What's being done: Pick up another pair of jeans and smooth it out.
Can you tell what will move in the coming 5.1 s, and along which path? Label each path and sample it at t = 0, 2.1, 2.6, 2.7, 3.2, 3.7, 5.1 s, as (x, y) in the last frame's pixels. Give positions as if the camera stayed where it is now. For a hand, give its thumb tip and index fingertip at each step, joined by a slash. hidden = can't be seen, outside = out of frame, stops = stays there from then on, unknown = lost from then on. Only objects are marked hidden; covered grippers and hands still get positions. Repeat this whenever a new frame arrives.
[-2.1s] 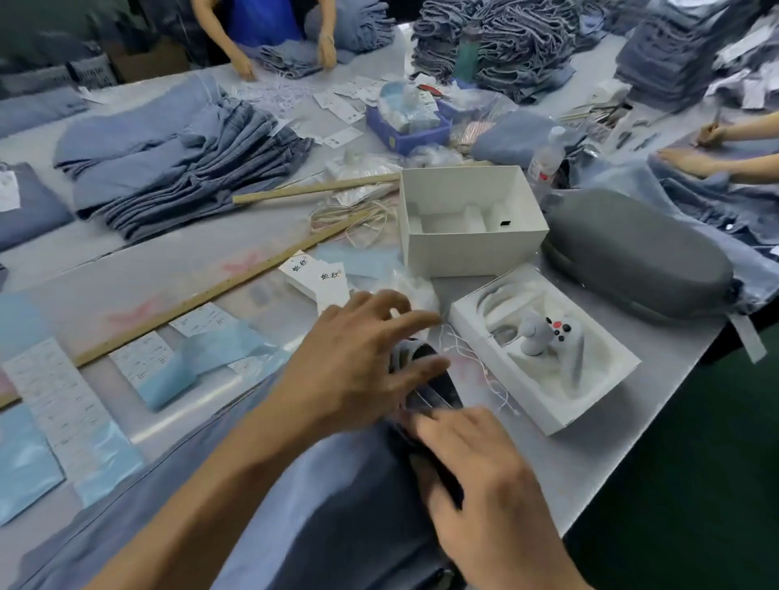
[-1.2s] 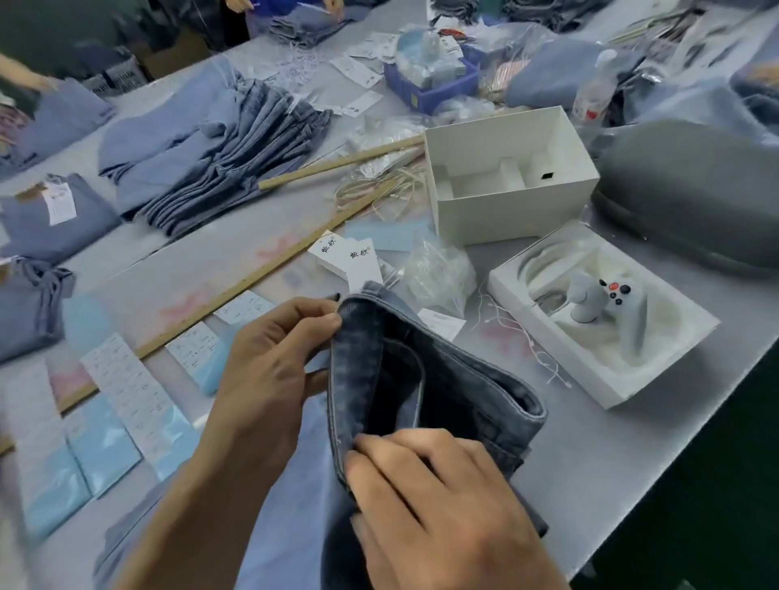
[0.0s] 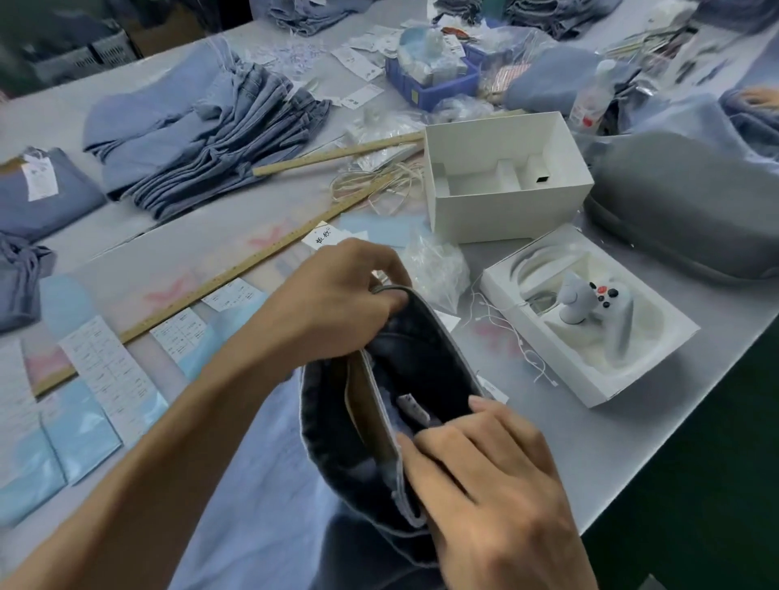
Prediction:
light blue jeans: (323, 499) (325, 446) (275, 500) stops
left hand: (408, 289)/(410, 292) (404, 391)/(414, 372) unknown
right hand: (426, 430)/(417, 448) (474, 334)/(454, 328) (229, 339)/(209, 336) unknown

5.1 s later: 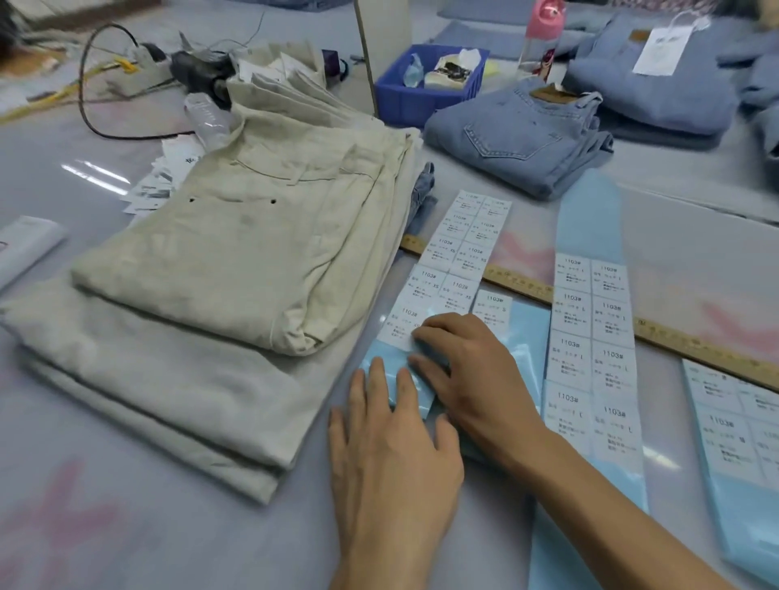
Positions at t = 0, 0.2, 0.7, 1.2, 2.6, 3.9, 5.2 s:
small white size sticker: (404, 326) (404, 326) (404, 326) (404, 325) (491, 222) hidden hidden
left hand: (438, 401)/(397, 348) (437, 403)/(396, 347) (421, 408)/(396, 345) (416, 415)/(397, 347) (405, 386)/(410, 363) unknown
right hand: (415, 354)/(418, 346) (403, 349)/(411, 340) (410, 339)/(417, 354) (430, 362)/(428, 364) (515, 210)/(506, 222) unknown

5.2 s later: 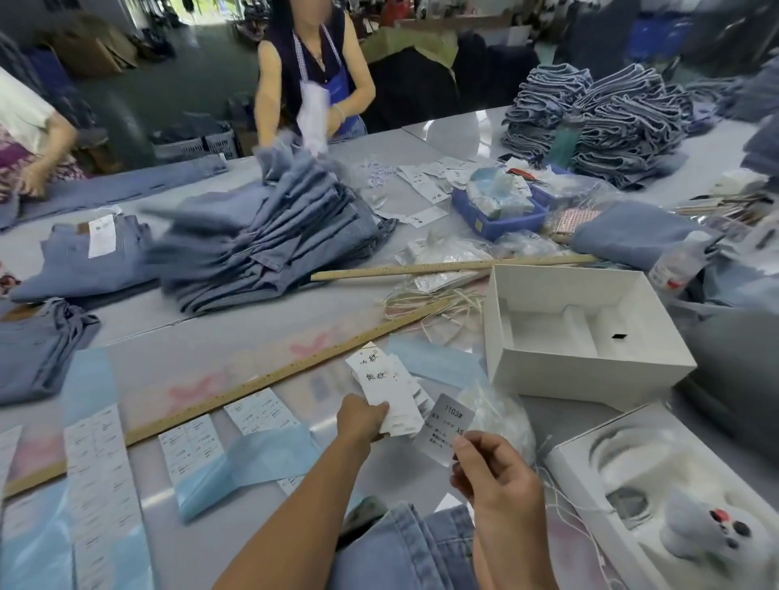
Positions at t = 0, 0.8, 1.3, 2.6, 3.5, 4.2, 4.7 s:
small white size sticker: (444, 428) (424, 464) (411, 522) (367, 589) hidden outside outside
white brand hang tag: (389, 397) (414, 450) (418, 512) outside outside outside outside
white tag string: hidden hidden hidden hidden hidden (542, 515) (414, 573)
left hand: (385, 406)/(376, 408) (385, 455)/(404, 443) (398, 540)/(417, 506) (375, 462)/(379, 486) (411, 496)/(398, 509) (379, 502)/(370, 479) outside/(476, 563)
right hand: (451, 440)/(454, 438) (445, 464)/(449, 476) (421, 508)/(434, 520) (544, 558)/(538, 574) (552, 486)/(551, 479) (542, 469)/(541, 456) (425, 563)/(416, 502)

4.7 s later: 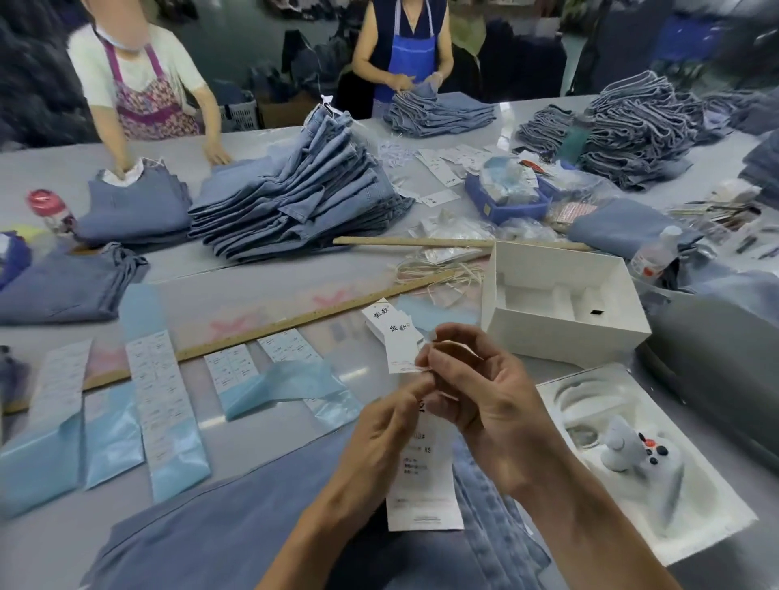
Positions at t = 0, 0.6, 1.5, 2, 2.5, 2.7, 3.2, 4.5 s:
light blue jeans: (316, 523) (316, 523) (316, 523) (316, 523) (316, 523) (316, 523) (316, 523) (350, 562)
small white size sticker: (417, 455) (401, 473) (372, 503) (390, 473) hidden hidden hidden hidden
white brand hang tag: (422, 462) (385, 487) (381, 516) (399, 478) (425, 465) (415, 425) (417, 449) outside
white tag string: (425, 365) (462, 387) (411, 411) (459, 403) (404, 397) (410, 403) (406, 414) (594, 478)
left hand: (417, 386)/(458, 394) (417, 415)/(423, 409) (411, 403)/(426, 421) (397, 398)/(372, 395) (368, 397)/(410, 389) (385, 412)/(408, 391) (405, 416)/(408, 392) (475, 459)/(401, 473)
right hand: (431, 358)/(428, 333) (515, 370)/(515, 349) (414, 424)/(411, 401) (432, 397)/(437, 398) (420, 399)/(418, 396) (419, 403)/(422, 396) (416, 411)/(415, 406) (594, 485)/(599, 487)

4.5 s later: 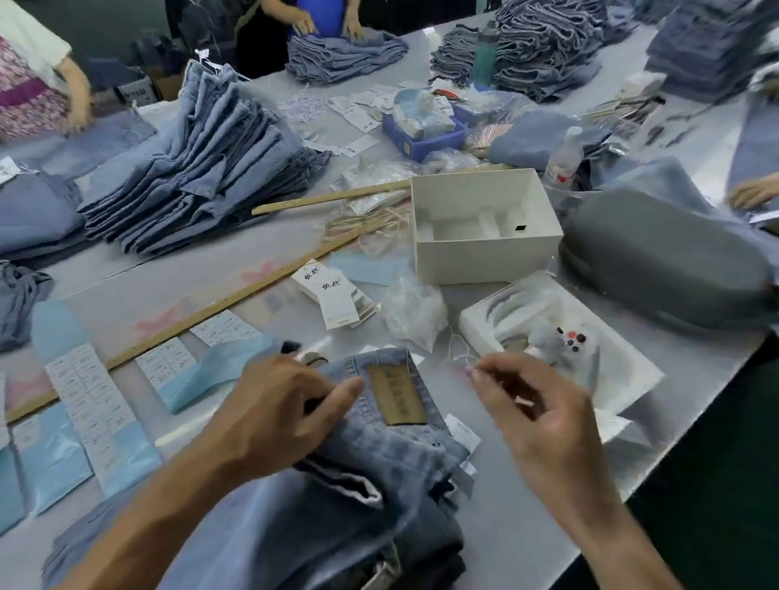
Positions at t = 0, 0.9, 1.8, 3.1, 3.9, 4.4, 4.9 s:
light blue jeans: (286, 505) (279, 471) (281, 483) (263, 472) stops
white brand hang tag: (615, 428) hidden hidden (488, 424) (447, 445) (429, 429) (426, 438)
white tag string: (472, 369) (438, 450) (417, 426) (387, 349) (413, 394) (426, 395) (428, 396)
left hand: (363, 380)/(300, 412) (413, 423)/(420, 431) (409, 420)/(412, 422) (346, 285)/(357, 289) (405, 373)/(412, 359) (425, 392)/(428, 378) (427, 394)/(427, 378)
right hand: (475, 375)/(475, 375) (415, 443)/(427, 451) (416, 434)/(407, 431) (483, 384)/(475, 389) (437, 429)/(437, 429) (442, 413)/(434, 398) (434, 406)/(430, 395)

